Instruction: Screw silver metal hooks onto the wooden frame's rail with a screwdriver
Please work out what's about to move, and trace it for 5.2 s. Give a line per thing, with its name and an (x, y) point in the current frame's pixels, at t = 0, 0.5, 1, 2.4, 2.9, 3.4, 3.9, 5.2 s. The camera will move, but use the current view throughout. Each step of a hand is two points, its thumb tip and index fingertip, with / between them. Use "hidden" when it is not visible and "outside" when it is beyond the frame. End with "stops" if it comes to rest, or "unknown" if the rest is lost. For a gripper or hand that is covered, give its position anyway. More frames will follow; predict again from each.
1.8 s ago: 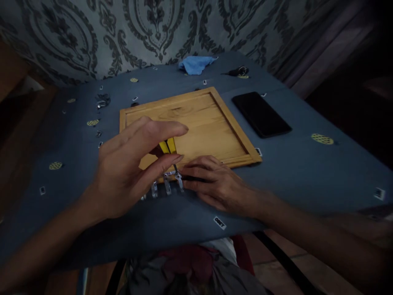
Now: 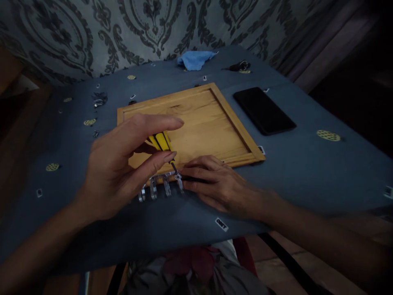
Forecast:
yellow and black screwdriver: (163, 145) (164, 148) (165, 148) (168, 147) (167, 146) (152, 133) (165, 145) (173, 153)
left hand: (169, 154)/(187, 126) (164, 157)/(192, 124) (163, 158)/(193, 128) (169, 159)/(193, 124) (169, 159)/(193, 118) (160, 148)/(172, 105) (165, 158)/(186, 120) (176, 157)/(188, 137)

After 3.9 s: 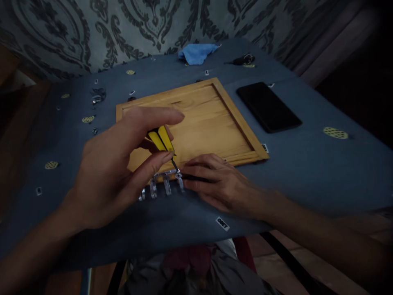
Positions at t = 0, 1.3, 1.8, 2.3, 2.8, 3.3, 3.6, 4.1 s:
yellow and black screwdriver: (164, 143) (173, 152) (163, 143) (162, 142) (165, 146) (171, 143) stops
left hand: (164, 157)/(187, 116) (176, 156)/(189, 134) (166, 152)/(183, 118) (169, 156)/(182, 121) (179, 157)/(190, 130) (184, 151)/(190, 123) (175, 151)/(186, 119) (178, 149)/(190, 126)

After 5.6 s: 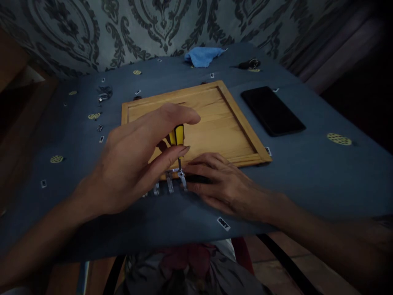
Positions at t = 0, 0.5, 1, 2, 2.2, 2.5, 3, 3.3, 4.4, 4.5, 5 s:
yellow and black screwdriver: (177, 139) (176, 140) (166, 129) (177, 138) (176, 138) (174, 138) (175, 140) (176, 141) (175, 139) (175, 139) (176, 142)
left hand: (180, 145)/(196, 121) (184, 143)/(200, 124) (175, 135)/(185, 104) (182, 143)/(204, 122) (186, 144)/(201, 125) (181, 140)/(194, 123) (179, 140)/(192, 125) (182, 142)/(194, 126) (182, 145)/(189, 121) (185, 146)/(189, 123) (188, 148)/(196, 125)

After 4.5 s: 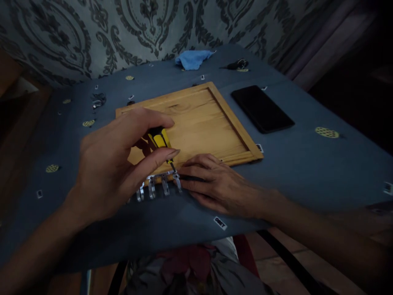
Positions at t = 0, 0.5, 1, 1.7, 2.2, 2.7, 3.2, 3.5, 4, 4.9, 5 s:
yellow and black screwdriver: (162, 143) (163, 146) (155, 139) (163, 145) (172, 154) (166, 146) (166, 144) (166, 144) (166, 144) (148, 134) (150, 137)
left hand: (173, 149)/(174, 127) (175, 151)/(181, 129) (161, 142)/(165, 114) (169, 152)/(178, 130) (179, 160)/(192, 141) (171, 151)/(185, 127) (174, 149)/(188, 126) (174, 147)/(187, 127) (175, 146)/(190, 123) (162, 139)/(168, 106) (163, 141)/(167, 112)
right hand: (190, 192)/(174, 185) (190, 192)/(175, 187) (190, 192)/(176, 186) (190, 194)/(176, 187) (191, 193)/(176, 187) (191, 194)/(176, 188) (192, 194)/(178, 192) stops

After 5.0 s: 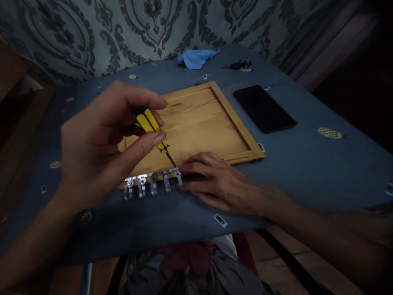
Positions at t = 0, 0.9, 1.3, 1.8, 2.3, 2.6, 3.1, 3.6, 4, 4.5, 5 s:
yellow and black screwdriver: (154, 132) (165, 139) (167, 138) (166, 142) (166, 140) (165, 140) (166, 140) (165, 137) (166, 140) stops
left hand: (166, 137)/(172, 108) (172, 145)/(181, 126) (177, 141)/(188, 119) (178, 144)/(183, 130) (169, 147)/(186, 122) (176, 142)/(184, 129) (170, 141)/(185, 126) (169, 137)/(174, 117) (168, 142)/(173, 121) (167, 141)/(176, 126) (169, 142)/(179, 129)

